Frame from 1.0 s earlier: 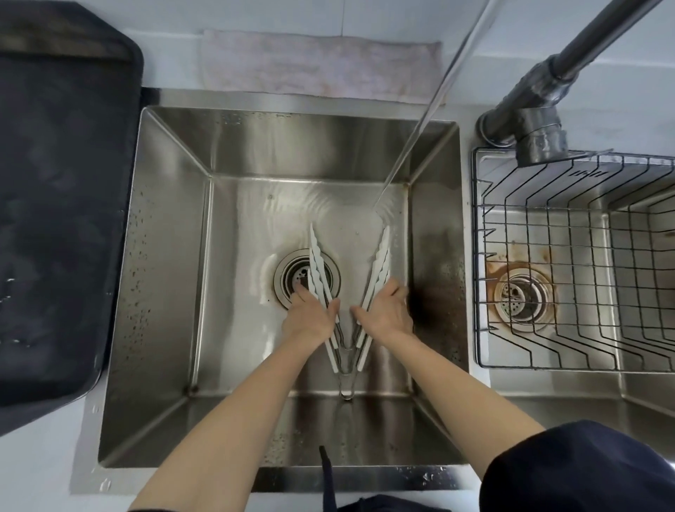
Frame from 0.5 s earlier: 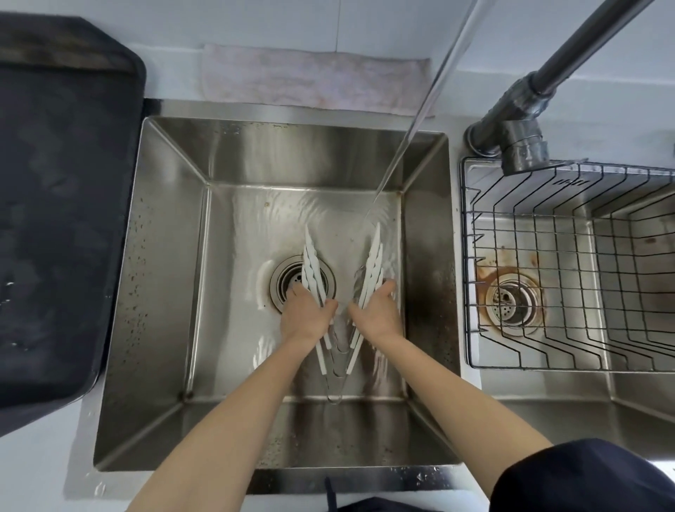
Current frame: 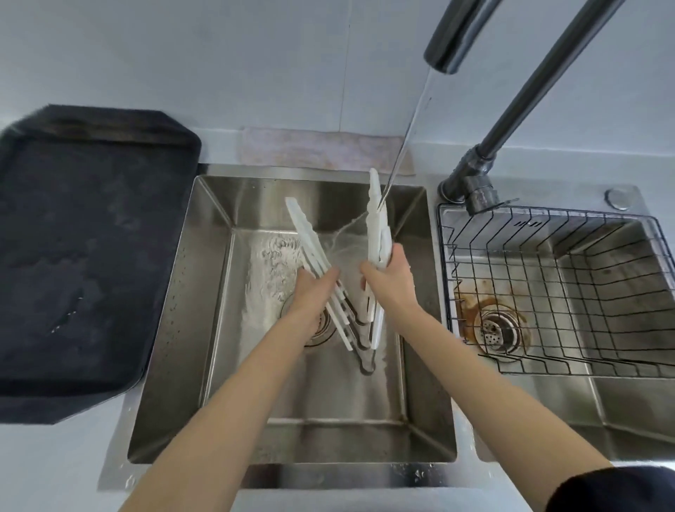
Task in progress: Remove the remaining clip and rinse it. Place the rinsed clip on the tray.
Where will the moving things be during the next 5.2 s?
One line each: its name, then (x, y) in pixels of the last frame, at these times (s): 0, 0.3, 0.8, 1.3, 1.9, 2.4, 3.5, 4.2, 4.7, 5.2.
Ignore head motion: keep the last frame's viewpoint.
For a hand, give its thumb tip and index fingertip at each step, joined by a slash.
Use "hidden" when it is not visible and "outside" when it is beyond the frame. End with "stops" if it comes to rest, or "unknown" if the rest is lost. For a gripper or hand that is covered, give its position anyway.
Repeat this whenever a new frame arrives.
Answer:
bunch of white tongs: (350, 280) (351, 256) (354, 255) (381, 262) (404, 249) (408, 251) (377, 281) (357, 271) (366, 229) (354, 267)
left hand: (339, 268)/(329, 268) (338, 248)/(330, 239) (345, 249)/(337, 238) (378, 176)/(376, 176) (424, 162)/(400, 195) (382, 177)/(382, 182) (350, 234)/(349, 227) (325, 222)/(320, 210) (356, 244)/(347, 224) (342, 276)/(335, 264)
right hand: (363, 265)/(371, 254) (357, 223)/(369, 225) (370, 230)/(370, 231) (394, 239)/(398, 241) (416, 242)/(412, 248) (434, 227)/(441, 238) (501, 196)/(503, 181) (376, 258)/(421, 234) (374, 246)/(379, 237) (362, 279)/(366, 279)

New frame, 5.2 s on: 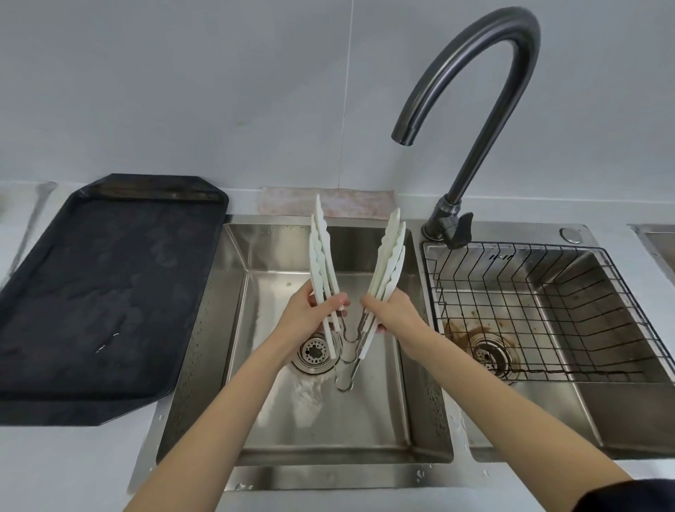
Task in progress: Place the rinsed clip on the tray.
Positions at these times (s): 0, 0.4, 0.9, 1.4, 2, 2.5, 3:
bunch of white tongs: (353, 287) (278, 279) (180, 269) (162, 266) (161, 267) (162, 256) (168, 246)
left hand: (344, 293)/(338, 285) (270, 278)/(268, 276) (163, 267)/(167, 264) (149, 275)/(157, 282) (148, 275)/(126, 254) (144, 268)/(134, 242) (155, 254)/(140, 230)
right hand: (361, 298)/(364, 298) (286, 287)/(293, 295) (185, 268)/(210, 267) (169, 271)/(205, 255) (175, 263)/(195, 232) (176, 268)/(185, 233) (181, 255)/(191, 221)

